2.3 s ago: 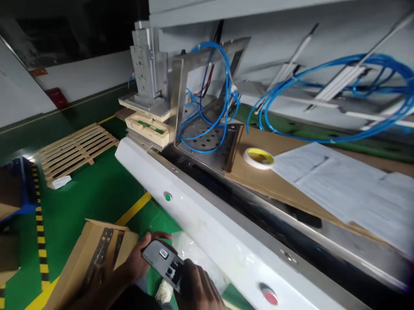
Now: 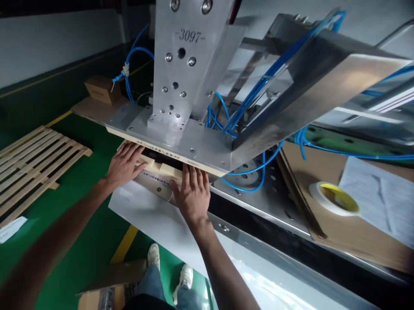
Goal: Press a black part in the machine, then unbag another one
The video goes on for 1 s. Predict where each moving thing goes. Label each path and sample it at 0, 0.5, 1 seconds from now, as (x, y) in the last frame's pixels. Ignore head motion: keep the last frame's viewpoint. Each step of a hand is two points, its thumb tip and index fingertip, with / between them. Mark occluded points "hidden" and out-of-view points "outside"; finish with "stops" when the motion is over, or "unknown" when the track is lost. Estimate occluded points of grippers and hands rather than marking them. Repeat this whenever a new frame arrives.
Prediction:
black plastic switch panel: (165, 160) (156, 162) (168, 171)
right hand: (173, 179)/(184, 161) (167, 181)/(177, 165) outside

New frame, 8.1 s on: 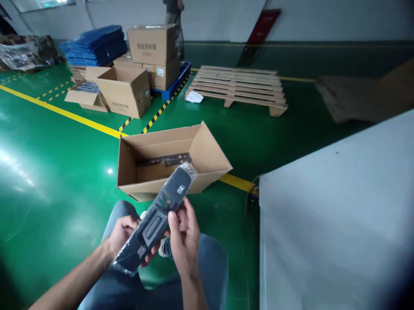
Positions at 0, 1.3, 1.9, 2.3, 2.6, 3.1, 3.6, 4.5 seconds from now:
black plastic switch panel: (157, 220) (154, 282) (174, 282) outside (156, 277) (168, 263) (152, 231) (148, 242)
clear plastic bag: (158, 218) (162, 273) (180, 277) outside (162, 269) (170, 260) (154, 229) (150, 245)
left hand: (138, 222)/(161, 230) (138, 304)/(141, 298) outside/(148, 269) (144, 304)/outside (144, 302)/(136, 298) (146, 294)/(143, 286) (138, 257)/(135, 256) (138, 245)/(138, 259)
right hand: (171, 208)/(177, 193) (197, 258)/(201, 247) (183, 281)/(172, 250) (191, 290)/(165, 250) (170, 273)/(180, 247) (184, 271)/(185, 251) (147, 275)/(151, 256) (163, 272)/(156, 260)

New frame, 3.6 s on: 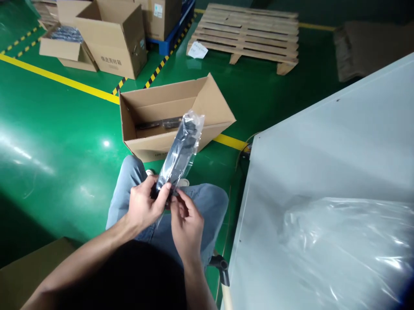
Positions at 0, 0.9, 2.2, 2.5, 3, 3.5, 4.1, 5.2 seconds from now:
black plastic switch panel: (177, 164) (175, 171) (180, 198) (177, 194) (175, 208) (169, 200) (169, 192) (168, 192)
clear plastic bag: (179, 162) (177, 173) (185, 197) (180, 197) (182, 212) (183, 210) (201, 199) (180, 196)
left hand: (167, 183)/(162, 186) (167, 174)/(165, 188) (169, 198)/(166, 209) (165, 199)/(163, 210) (163, 203)/(158, 219) (167, 193)/(174, 211) (169, 194)/(172, 203) (169, 198)/(170, 199)
right hand: (175, 196)/(174, 186) (188, 193)/(180, 188) (224, 171)/(218, 168) (221, 172)/(223, 165) (220, 177)/(219, 177) (208, 184)/(201, 174) (238, 191)/(230, 176) (215, 184)/(225, 176)

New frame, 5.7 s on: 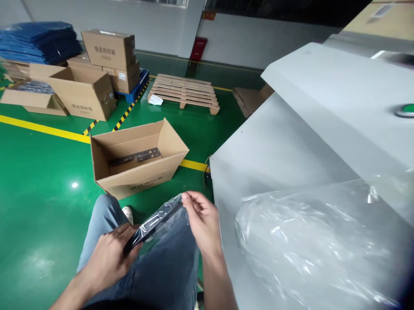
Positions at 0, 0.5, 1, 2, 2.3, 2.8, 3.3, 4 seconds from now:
black plastic switch panel: (150, 226) (150, 216) (141, 213) (120, 192) (123, 188) (115, 181) (118, 182) (126, 141)
clear plastic bag: (162, 227) (157, 213) (152, 201) (136, 195) (138, 194) (134, 189) (134, 190) (133, 147)
left hand: (138, 240)/(142, 233) (130, 231)/(136, 218) (136, 225)/(137, 224) (126, 187)/(124, 197) (126, 183)/(125, 191) (121, 177)/(122, 186) (121, 174)/(121, 182) (131, 140)/(127, 143)
right hand: (182, 191)/(180, 194) (180, 192)/(186, 182) (185, 188)/(186, 184) (142, 222)/(138, 221) (139, 231)/(128, 235) (134, 203)/(134, 201) (143, 212)/(138, 209) (145, 169)/(145, 160)

